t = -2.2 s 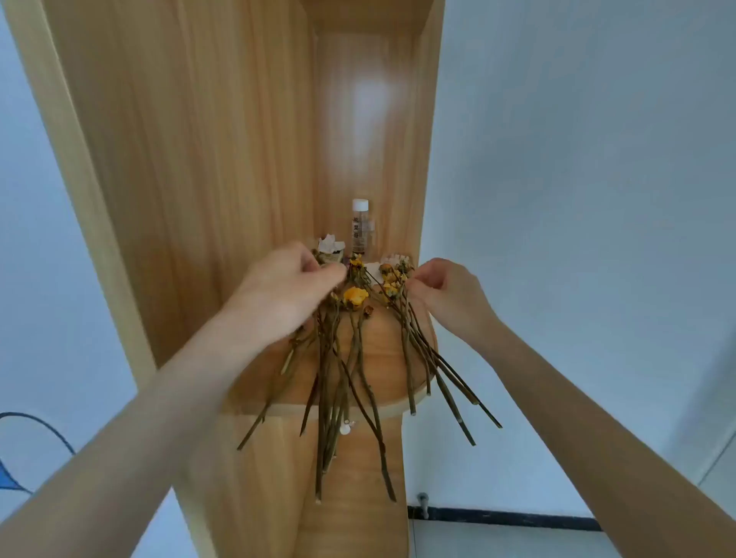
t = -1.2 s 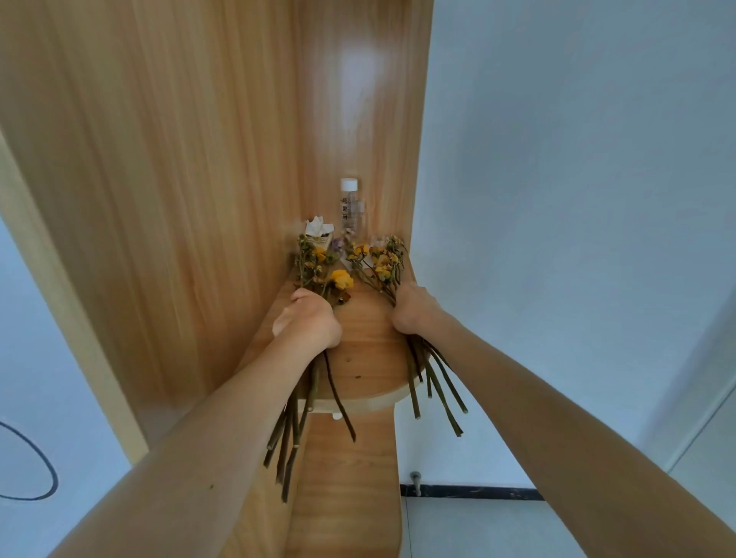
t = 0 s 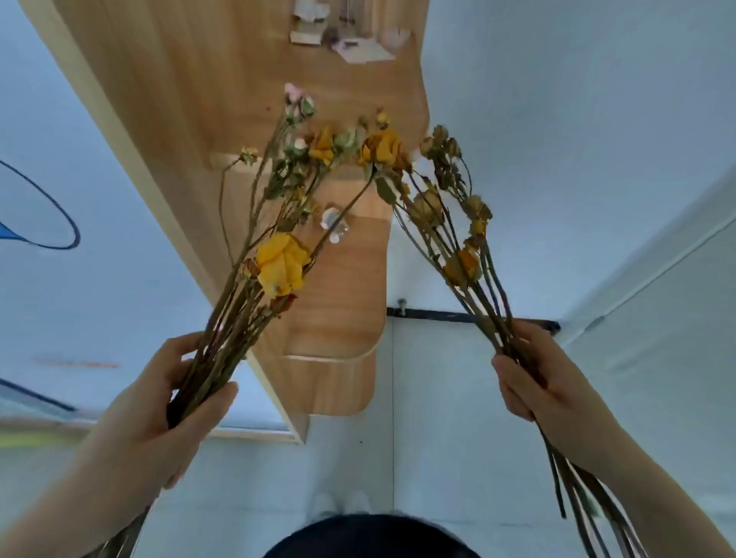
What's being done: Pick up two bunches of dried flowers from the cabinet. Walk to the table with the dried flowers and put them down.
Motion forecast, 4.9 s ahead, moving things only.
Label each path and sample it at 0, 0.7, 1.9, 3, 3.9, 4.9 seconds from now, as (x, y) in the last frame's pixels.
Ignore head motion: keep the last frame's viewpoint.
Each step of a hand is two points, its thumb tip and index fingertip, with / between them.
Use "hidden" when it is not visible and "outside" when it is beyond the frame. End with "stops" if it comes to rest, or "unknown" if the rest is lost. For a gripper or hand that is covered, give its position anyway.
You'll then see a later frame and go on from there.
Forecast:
larger bunch of dried flowers: (219, 351) (229, 484) outside outside hidden hidden
smaller bunch of dried flowers: (495, 322) (446, 459) outside hidden hidden hidden
left hand: (229, 386)/(234, 351) (235, 516)/(232, 491) outside unknown
right hand: (492, 358)/(481, 341) (451, 479)/(444, 486) outside unknown

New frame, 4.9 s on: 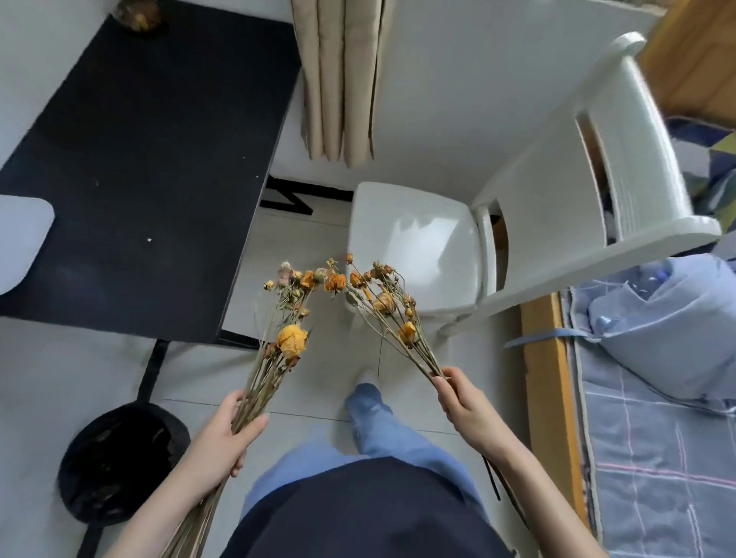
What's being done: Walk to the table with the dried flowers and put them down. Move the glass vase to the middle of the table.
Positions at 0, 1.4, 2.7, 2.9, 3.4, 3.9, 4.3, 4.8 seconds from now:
larger bunch of dried flowers: (255, 397) (118, 153) (193, 91) (190, 88) (184, 85) stops
smaller bunch of dried flowers: (430, 366) (239, 56) (207, 64) stops
clear glass vase with petals: (138, 11) (138, 11) (138, 11) (138, 11) (138, 11) outside outside outside
left hand: (268, 418)/(260, 394) (116, 115)/(105, 119) (183, 59)/(176, 81) (176, 62)/(167, 81) (149, 27)/(124, 27) outside outside outside
right hand: (433, 378)/(430, 386) (235, 49)/(237, 64) (197, 57)/(190, 62) (193, 54)/(192, 63) (173, 6)/(173, 17) outside outside outside

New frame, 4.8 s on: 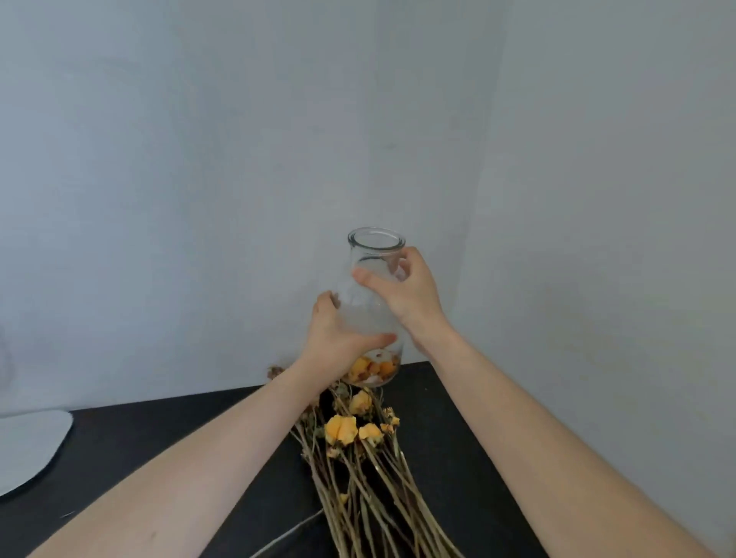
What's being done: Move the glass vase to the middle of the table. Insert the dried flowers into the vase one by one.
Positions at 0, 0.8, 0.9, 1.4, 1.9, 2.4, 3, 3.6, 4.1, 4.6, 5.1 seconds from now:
clear glass vase with petals: (370, 311) outside outside outside outside outside stops
dried stem with pink buds: hidden hidden hidden hidden hidden hidden (309, 501) (303, 496) (276, 511) (278, 506) (200, 450)
dried yellow rose: hidden hidden hidden hidden hidden hidden hidden hidden (364, 499) (377, 474) (370, 379)
left hand: (394, 336)/(338, 290) outside outside outside outside outside (332, 478)/(314, 504) (301, 450)/(309, 483) (281, 451)/(286, 491) (277, 444)/(292, 465) (225, 332)/(248, 377)
right hand: (352, 270)/(379, 255) outside/(22, 498) outside/(18, 520) outside/(8, 539) outside/(43, 519) (365, 457)/(374, 440) (342, 499)/(353, 516) (326, 521)/(345, 525) (340, 490)/(352, 502) (364, 465)/(393, 504) (356, 357)/(362, 397)

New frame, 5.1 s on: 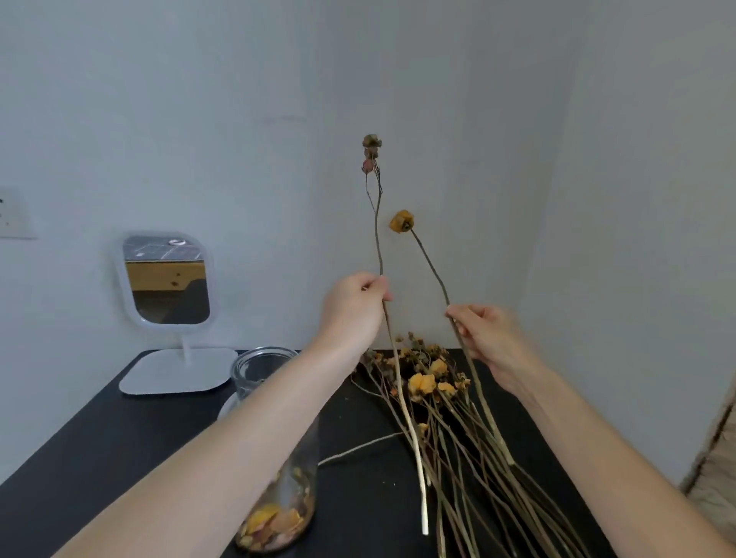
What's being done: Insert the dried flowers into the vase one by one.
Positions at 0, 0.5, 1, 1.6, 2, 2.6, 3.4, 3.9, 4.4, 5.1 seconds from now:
dried stem with pink buds: (386, 313) (160, 125) (218, 215) (253, 325) (286, 312) stops
dried yellow rose: (454, 322) (370, 284) (367, 288) (373, 221) (371, 210) (315, 303) (332, 307) stops
left hand: (378, 275)/(393, 297) (149, 117)/(167, 136) (212, 206)/(226, 226) (257, 343)/(262, 340) (256, 350)/(256, 327) (299, 404)/(282, 353) (321, 388)/(284, 349) (305, 470)/(286, 449) (412, 431)/(409, 431) (422, 417)/(414, 439)
right hand: (445, 306)/(450, 327) (363, 265)/(369, 281) (361, 266)/(365, 281) (369, 225)/(364, 239) (368, 215)/(368, 223) (309, 305)/(311, 308) (313, 297)/(313, 321) (360, 314)/(362, 320) (467, 410)/(468, 410) (475, 423)/(482, 425)

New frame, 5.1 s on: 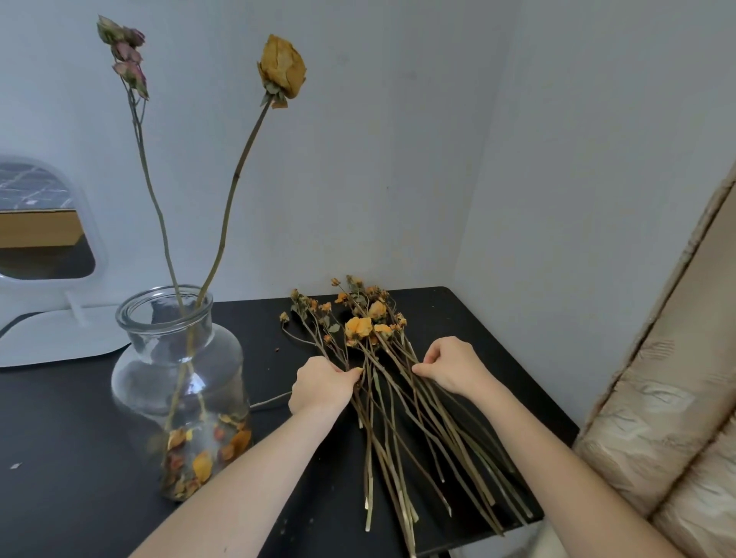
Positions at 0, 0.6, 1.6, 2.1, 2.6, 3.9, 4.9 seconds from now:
dried stem with small orange bud: hidden hidden hidden hidden hidden (341, 390) (329, 314)
dried round yellow rose: hidden hidden hidden hidden hidden (399, 394) (420, 274)
left hand: (359, 363)/(350, 386) (364, 340)/(363, 345) (365, 299)/(362, 307) (369, 365)/(355, 371) (368, 365)/(351, 368) (328, 348)/(332, 357) (332, 257)/(346, 278)
right hand: (412, 364)/(419, 365) (414, 344)/(421, 349) (417, 329)/(421, 335) (405, 369)/(413, 378) (370, 394)/(377, 407) (391, 387)/(394, 388) (421, 235)/(414, 242)

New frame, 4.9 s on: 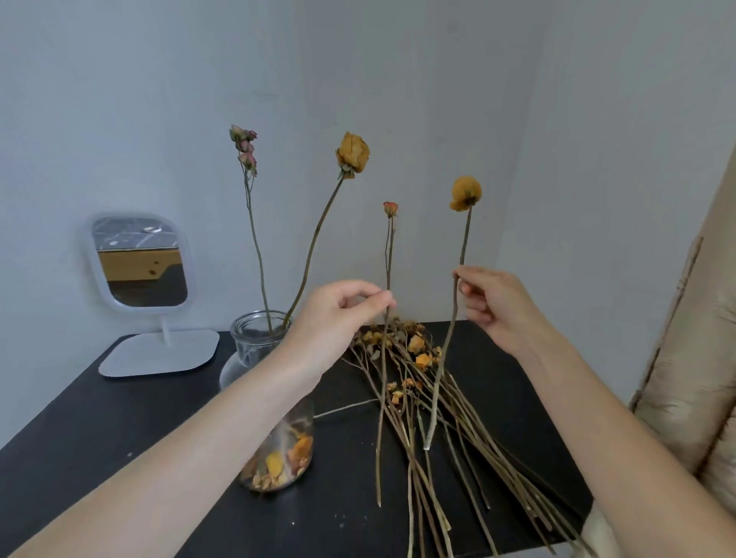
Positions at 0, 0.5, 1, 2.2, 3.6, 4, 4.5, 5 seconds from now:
dried stem with small orange bud: (385, 334) (178, 162) (239, 281) (256, 326) stops
dried round yellow rose: (455, 305) (400, 272) (390, 267) (339, 250) (291, 314) stops
left hand: (390, 289)/(401, 305) (143, 104)/(157, 119) (223, 226)/(232, 237) (309, 349)/(271, 319) (380, 435)/(381, 432) (385, 399)/(377, 413) (386, 398)/(379, 408) (391, 388)/(389, 403)
right hand: (455, 272)/(450, 278) (398, 236)/(395, 240) (387, 229)/(386, 239) (351, 212)/(351, 221) (410, 342)/(406, 342) (426, 383)/(423, 385) (391, 393)/(397, 409) (396, 384)/(400, 397)

